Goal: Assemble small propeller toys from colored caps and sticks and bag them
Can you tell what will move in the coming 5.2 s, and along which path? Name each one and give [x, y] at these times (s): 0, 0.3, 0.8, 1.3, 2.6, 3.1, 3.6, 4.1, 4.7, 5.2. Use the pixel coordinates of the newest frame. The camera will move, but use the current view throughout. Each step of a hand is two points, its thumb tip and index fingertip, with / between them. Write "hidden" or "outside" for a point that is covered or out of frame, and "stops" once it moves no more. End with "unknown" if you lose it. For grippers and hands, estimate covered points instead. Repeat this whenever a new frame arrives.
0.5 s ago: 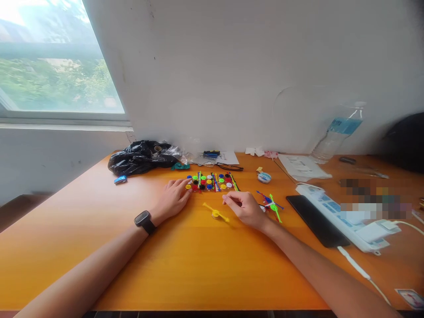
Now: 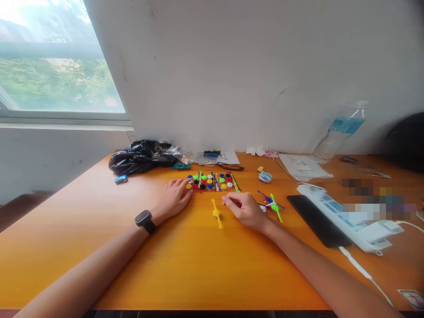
yellow propeller toy: [216, 213] [216, 213] [216, 213] [216, 213] hidden [246, 205] [249, 204] stops
clear plastic bag: hidden hidden hidden hidden hidden hidden [172, 153] [176, 146] [192, 180] [210, 210]
left hand: [192, 190]/[193, 180] [192, 191]/[193, 180] [192, 191]/[193, 180] [183, 190]/[192, 180] [187, 190]/[188, 190] [190, 190]/[189, 184] [170, 168]/[170, 159] [167, 133]/[167, 136] [172, 176]/[171, 187] [201, 200]/[198, 211]
right hand: [223, 198]/[228, 209] [223, 199]/[228, 210] [223, 201]/[226, 211] [223, 202]/[220, 205] [237, 210]/[237, 212] [247, 206]/[242, 201] [252, 208]/[247, 188] [254, 208]/[245, 203] [264, 209]/[256, 203] [224, 208]/[221, 186]

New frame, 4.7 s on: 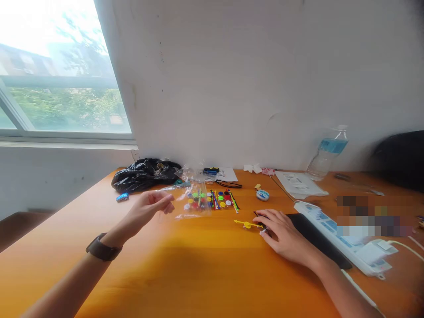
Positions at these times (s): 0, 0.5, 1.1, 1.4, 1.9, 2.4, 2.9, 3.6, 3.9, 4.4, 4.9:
clear plastic bag: [192, 200] [208, 230] [207, 234] [207, 232] [209, 227] [221, 243] [215, 246] [216, 254] [218, 231] [217, 223] [211, 249]
left hand: [173, 196]/[172, 206] [200, 220]/[197, 231] [197, 220]/[195, 226] [199, 222]/[194, 228] [190, 208]/[199, 213] [196, 212]/[207, 218] [192, 207]/[207, 220] [203, 238]/[210, 231] [204, 238]/[206, 229] [196, 218]/[198, 224] [200, 248]/[207, 215]
right hand: [262, 228]/[254, 222] [222, 227]/[219, 206] [227, 221]/[237, 219] [226, 222]/[236, 219] [227, 223]/[225, 215] [239, 229]/[199, 237] [239, 235]/[191, 238] outside/[192, 237] [250, 228]/[202, 210] [264, 208]/[208, 202] outside/[193, 241]

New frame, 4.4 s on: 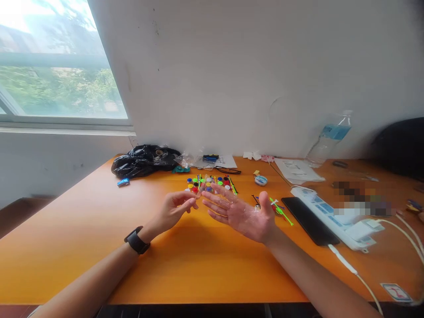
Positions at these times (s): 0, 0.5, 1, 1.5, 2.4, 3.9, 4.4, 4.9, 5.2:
yellow propeller toy: [245, 207] [245, 207] [245, 207] [245, 207] [244, 206] [201, 220] hidden hidden hidden
clear plastic bag: [217, 203] [211, 226] [207, 242] [198, 217] [207, 219] [202, 214] [203, 209] [206, 215] [210, 217]
left hand: [197, 199]/[198, 205] [201, 225]/[207, 196] [200, 255]/[224, 220] [194, 231]/[204, 202] [198, 231]/[207, 195] [201, 221]/[206, 189] [200, 220]/[203, 191] [201, 224]/[206, 193] [202, 228]/[208, 196]
right hand: [264, 188]/[209, 184] [216, 286]/[194, 219] [201, 307]/[176, 244] [216, 227]/[209, 232] [250, 206]/[253, 207] [216, 217]/[207, 215] [223, 211]/[222, 216] [254, 195]/[258, 199] [254, 195]/[253, 199]

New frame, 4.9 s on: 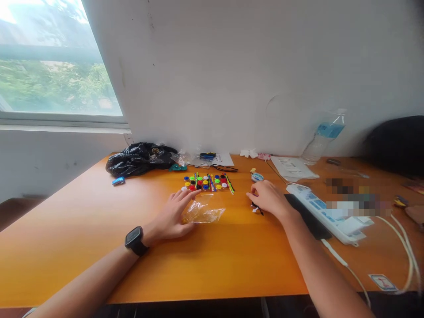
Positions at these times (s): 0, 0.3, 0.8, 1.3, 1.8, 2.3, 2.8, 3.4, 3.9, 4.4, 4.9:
black propeller toy: [255, 206] [246, 203] [225, 195] [202, 213] [200, 213] [198, 212] [191, 216] [191, 216] [191, 217] [192, 216] [192, 221]
red propeller toy: [268, 205] [268, 205] [268, 205] [268, 205] [268, 205] [268, 205] [269, 205] [270, 205] [262, 192] [214, 208] [204, 213]
left hand: [198, 222]/[203, 191] [199, 226]/[206, 194] [197, 219]/[202, 190] [199, 223]/[206, 193] [197, 221]/[206, 192] [198, 223]/[207, 193] [199, 222]/[205, 193] [201, 224]/[206, 195] [200, 225]/[206, 196] [201, 223]/[206, 196] [203, 234]/[212, 203]
right hand: [250, 193]/[255, 197] [251, 193]/[250, 197] [235, 186]/[233, 183] [212, 208]/[207, 207] [215, 200]/[215, 204] [210, 206]/[211, 208] [241, 186]/[237, 187] [267, 194]/[266, 197] [261, 186]/[264, 188] [226, 202]/[221, 201] [210, 211]/[207, 214]

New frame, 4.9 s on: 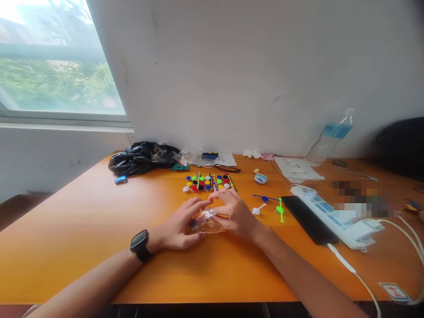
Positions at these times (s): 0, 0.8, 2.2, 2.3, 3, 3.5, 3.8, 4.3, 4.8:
clear plastic bag: [206, 222] [207, 219] [204, 218] [201, 220] [195, 224] [195, 224] [195, 224] [200, 224] [199, 226]
red propeller toy: [206, 215] [190, 222] hidden hidden hidden hidden hidden [191, 215] hidden
white propeller toy: [256, 210] [256, 211] [204, 212] [202, 213] [193, 218] [193, 218] [193, 218] hidden hidden
blue propeller toy: [265, 199] [265, 199] [265, 199] [265, 199] [265, 199] [263, 189] [263, 180] [234, 208] [207, 210]
left hand: [204, 236]/[214, 204] [204, 233]/[212, 201] [204, 231]/[210, 198] [205, 231]/[210, 197] outside unknown
right hand: [212, 212]/[208, 215] [259, 207]/[255, 204] [214, 214]/[207, 216] [211, 213]/[203, 216] [270, 193]/[267, 192] [267, 192]/[267, 195] [267, 184]/[265, 184] [238, 204]/[234, 207] [212, 207]/[214, 206]

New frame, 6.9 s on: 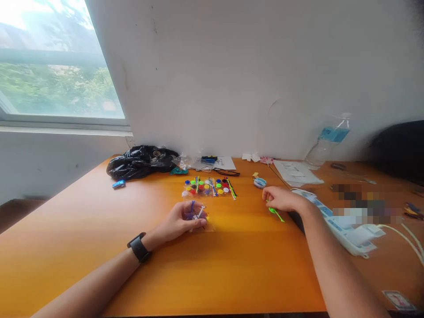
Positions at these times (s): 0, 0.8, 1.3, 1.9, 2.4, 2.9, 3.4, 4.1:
clear plastic bag: [198, 217] [195, 214] [193, 214] [196, 214] [198, 214] [198, 221] [204, 230] [202, 235]
red propeller toy: hidden hidden hidden hidden hidden [193, 229] [203, 248] [200, 254]
white propeller toy: [200, 213] [199, 214] [197, 215] [197, 215] [198, 213] [199, 224] [200, 237] [196, 240]
blue propeller toy: [190, 213] [187, 212] [186, 212] [187, 213] [188, 212] [185, 224] [192, 237] [189, 241]
green propeller toy: [273, 210] [200, 184] [194, 190] [204, 208] [206, 210] [202, 216] [214, 232] [211, 235]
left hand: [208, 222]/[204, 217] [206, 223]/[203, 216] [207, 223]/[203, 218] [207, 221]/[204, 217] [205, 219]/[204, 215] [197, 205]/[201, 211] [199, 204]/[200, 209] [193, 200]/[194, 203]
right hand: [266, 199]/[267, 197] [202, 176]/[202, 181] [199, 180]/[197, 187] [206, 202]/[210, 204] [213, 197]/[208, 201] [200, 183]/[197, 184] [208, 207]/[211, 211] [211, 203]/[211, 200]

